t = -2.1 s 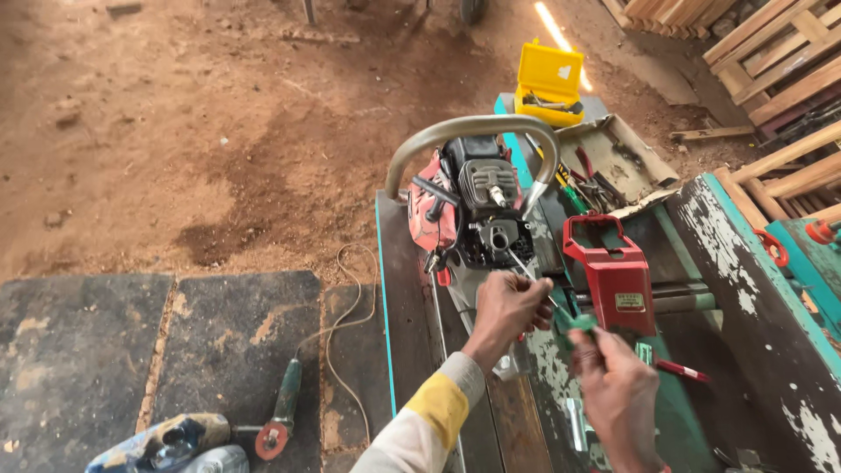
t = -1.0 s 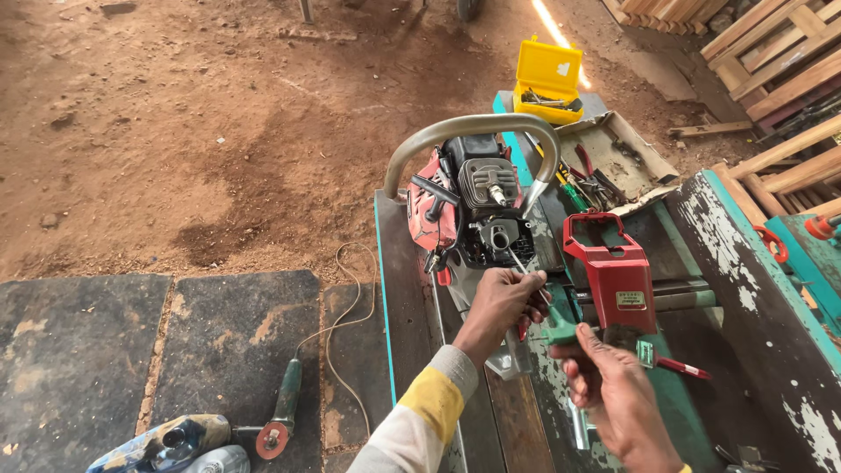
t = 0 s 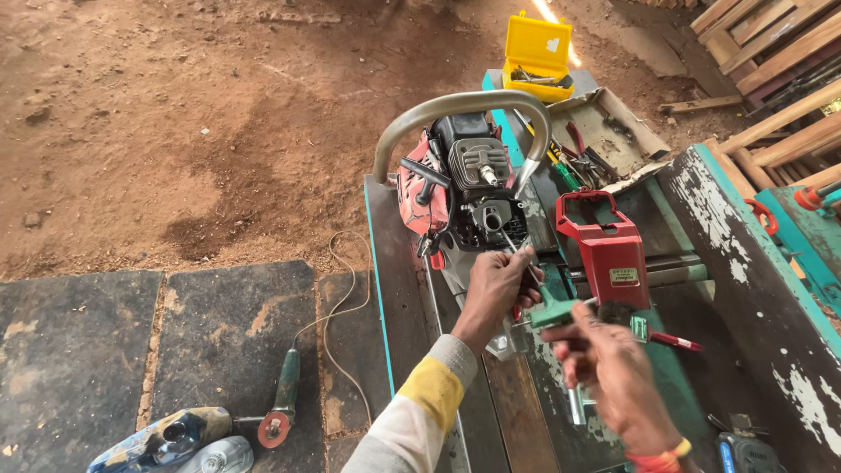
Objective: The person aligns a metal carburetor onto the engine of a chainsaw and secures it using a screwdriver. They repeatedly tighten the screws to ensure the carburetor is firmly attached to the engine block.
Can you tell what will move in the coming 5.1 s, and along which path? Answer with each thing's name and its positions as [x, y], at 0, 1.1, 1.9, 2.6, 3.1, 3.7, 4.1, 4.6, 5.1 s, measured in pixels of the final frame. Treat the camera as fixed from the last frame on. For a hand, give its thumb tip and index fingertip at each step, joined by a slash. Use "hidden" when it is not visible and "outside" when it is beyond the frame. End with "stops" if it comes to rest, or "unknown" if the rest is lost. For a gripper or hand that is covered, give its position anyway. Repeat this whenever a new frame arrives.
right hand: [576, 310]/[561, 330] [570, 322]/[585, 316] [582, 290]/[557, 307] [557, 319]/[577, 312] [573, 315]/[594, 306] [558, 326]/[584, 299] [578, 310]/[567, 328] stops

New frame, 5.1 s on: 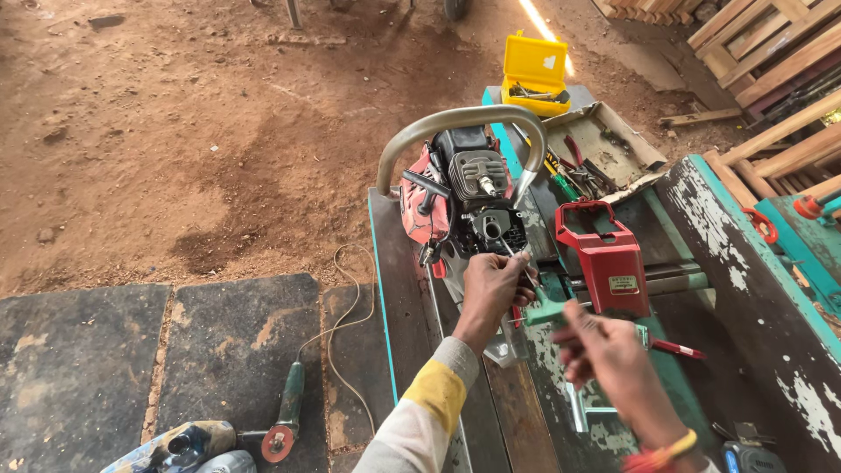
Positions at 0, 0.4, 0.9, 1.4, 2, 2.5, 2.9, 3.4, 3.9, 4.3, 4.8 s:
right hand: [569, 315]/[563, 336] [567, 316]/[545, 336] [565, 318]/[555, 319] [560, 311]/[548, 313] [565, 311]/[551, 333] [568, 304]/[546, 331] [557, 311]/[556, 327] [560, 314]/[556, 318] [551, 329]/[564, 305] [557, 326]/[591, 293] [556, 313]/[565, 297]

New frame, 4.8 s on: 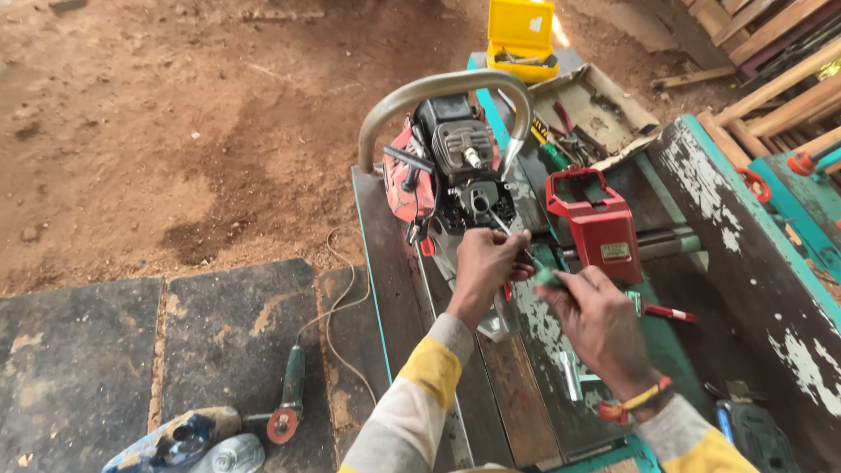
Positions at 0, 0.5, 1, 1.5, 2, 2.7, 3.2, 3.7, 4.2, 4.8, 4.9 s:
green T-handle screwdriver: [530, 258] [528, 267] [512, 272] [510, 271] [508, 281] [512, 274] [508, 269] [504, 276] [501, 272] [516, 265] [516, 262]
left hand: [525, 227]/[527, 249] [526, 241]/[528, 263] [503, 241]/[511, 260] [502, 241]/[511, 261] [503, 246]/[509, 268] [506, 245]/[514, 267] [498, 238]/[507, 259] [495, 235]/[504, 256] [488, 226]/[498, 246] [511, 235]/[517, 255] [508, 235]/[514, 255]
right hand: [547, 287]/[556, 271] [547, 297]/[546, 298] [520, 308]/[532, 287] [517, 308]/[528, 287] [527, 320]/[560, 312] [533, 314]/[543, 302] [521, 312]/[532, 302] [520, 311]/[519, 302] [556, 284]/[547, 298] [544, 286]/[531, 301] [557, 285]/[535, 309]

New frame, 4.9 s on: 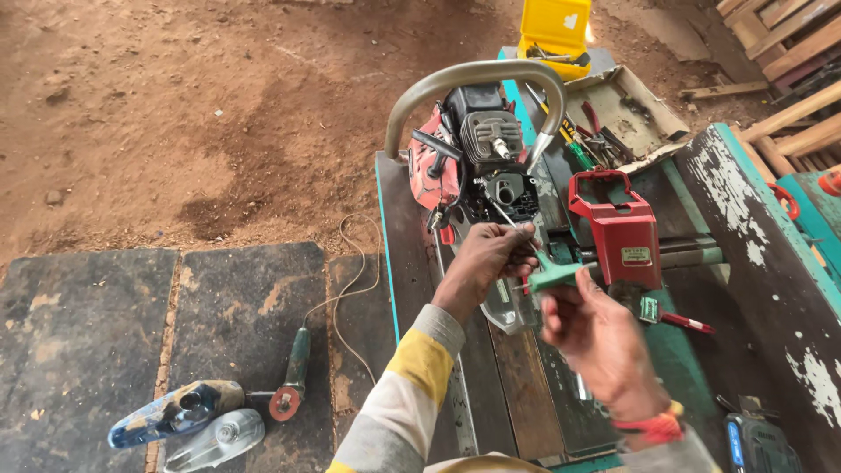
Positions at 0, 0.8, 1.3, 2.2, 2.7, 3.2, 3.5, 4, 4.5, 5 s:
green T-handle screwdriver: [536, 252] [533, 258] [527, 262] [528, 264] [528, 261] [531, 259] [529, 258] [528, 261] stops
right hand: [578, 276]/[553, 300] [546, 307]/[578, 264] [541, 301]/[567, 275] [545, 291]/[537, 311] [559, 282]/[538, 305] [557, 284]/[536, 307] [533, 306]/[556, 284] [535, 309]/[561, 288] [545, 301]/[567, 296] [537, 304]/[555, 305]

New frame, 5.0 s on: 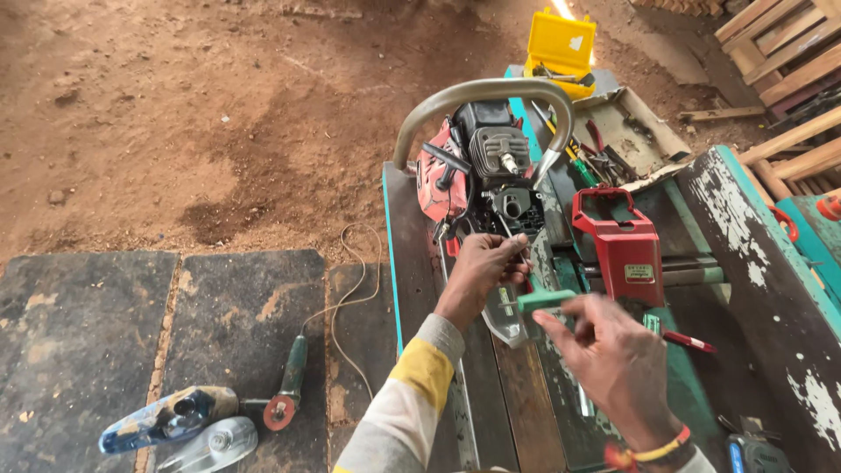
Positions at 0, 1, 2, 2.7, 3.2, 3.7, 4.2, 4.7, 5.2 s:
right hand: [542, 313]/[559, 315] [550, 297]/[543, 315] [539, 292]/[543, 292] [541, 297]/[536, 306] [540, 300]/[549, 297] [554, 285]/[535, 313] [534, 320]/[575, 326] [541, 292]/[541, 310] [521, 322]/[544, 266]

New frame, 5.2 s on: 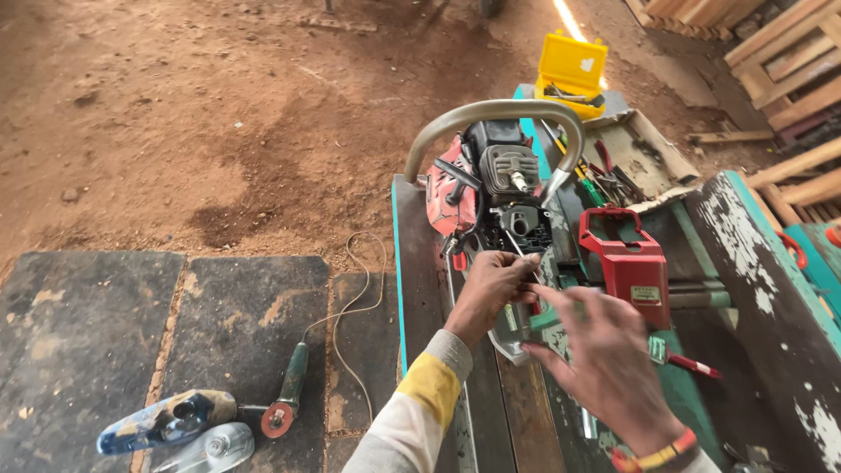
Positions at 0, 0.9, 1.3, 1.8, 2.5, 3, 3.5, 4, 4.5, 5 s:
green T-handle screwdriver: [534, 281] [541, 279] [540, 273] [536, 274] [528, 284] [560, 278] [557, 274] [556, 270] [547, 269] [545, 269]
left hand: [534, 254]/[535, 272] [537, 254]/[538, 275] [493, 232]/[476, 147] [498, 255]/[497, 147] [493, 253]/[496, 145] [506, 246]/[495, 149] [508, 245]/[499, 148] [507, 245]/[498, 149] [519, 223]/[498, 148] [545, 135]/[522, 93]
right hand: [528, 343]/[554, 287] [554, 293]/[542, 304] [550, 277]/[550, 306] [547, 276]/[545, 307] [550, 287]/[544, 303] [566, 296]/[569, 279] [560, 290]/[563, 274] [560, 283]/[561, 273] [552, 300]/[556, 263] [559, 320]/[555, 254]

